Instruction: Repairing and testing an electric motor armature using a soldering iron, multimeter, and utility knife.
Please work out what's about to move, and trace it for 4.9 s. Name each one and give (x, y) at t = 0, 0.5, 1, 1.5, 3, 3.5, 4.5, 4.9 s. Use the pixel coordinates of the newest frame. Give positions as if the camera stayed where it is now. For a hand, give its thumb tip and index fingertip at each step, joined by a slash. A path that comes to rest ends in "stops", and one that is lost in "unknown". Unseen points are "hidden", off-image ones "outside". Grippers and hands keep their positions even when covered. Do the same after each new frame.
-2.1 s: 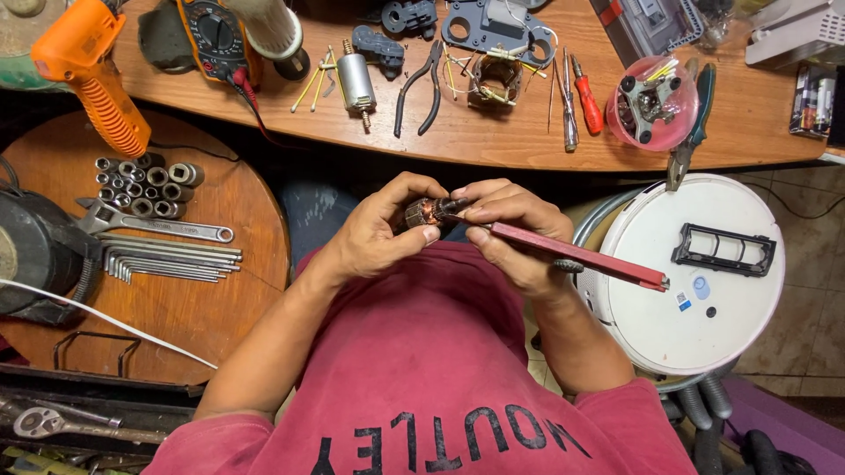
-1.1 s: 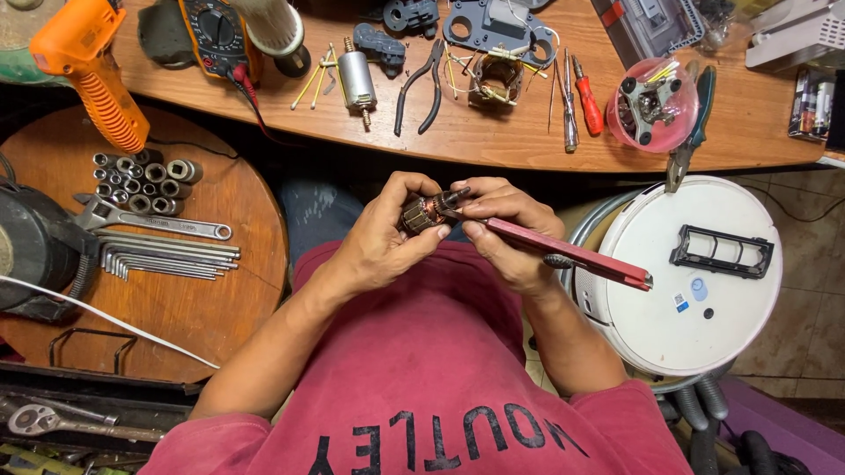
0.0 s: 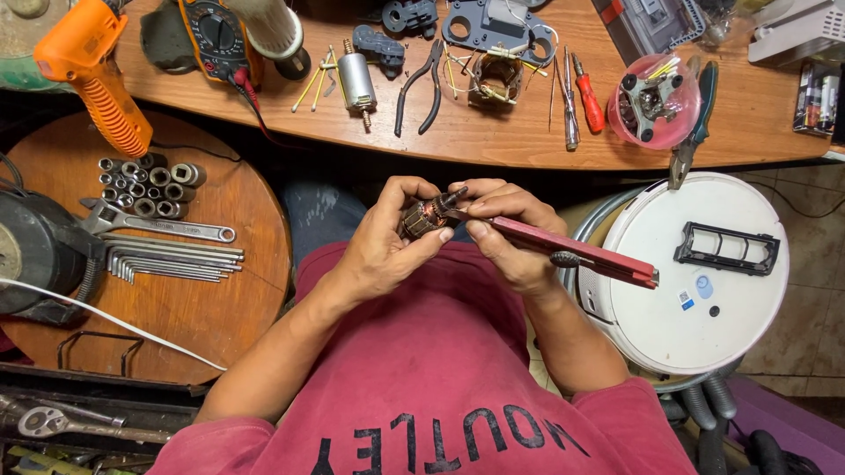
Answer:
left hand: (443, 232)/(431, 196) (445, 233)/(433, 197) (446, 240)/(447, 200) (442, 242)/(445, 203) (445, 243)/(446, 205) (446, 246)/(447, 208) (444, 246)/(444, 206) (447, 240)/(437, 201)

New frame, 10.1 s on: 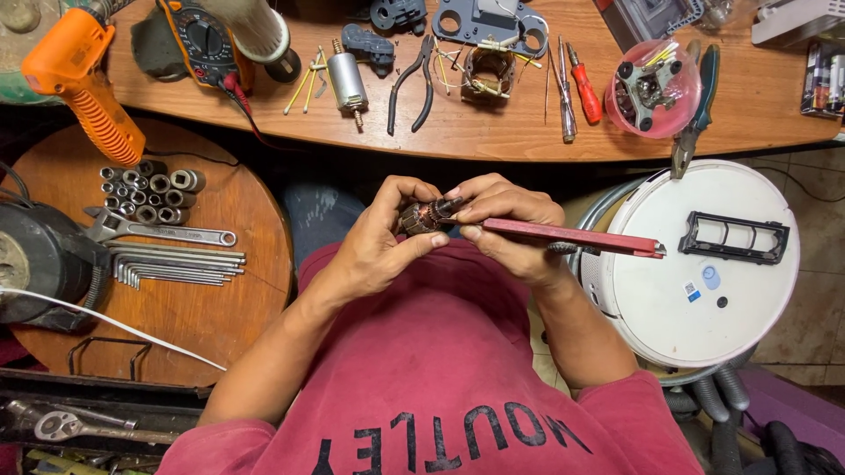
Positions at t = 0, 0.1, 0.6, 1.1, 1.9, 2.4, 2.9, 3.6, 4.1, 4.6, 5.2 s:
right hand: (461, 229)/(463, 220) (462, 230)/(464, 221) (463, 226)/(465, 218) (468, 228)/(469, 219) (463, 229)/(467, 220) (462, 229)/(466, 220) (464, 226)/(466, 217) (470, 219)/(473, 210) (473, 219)/(476, 209) stops

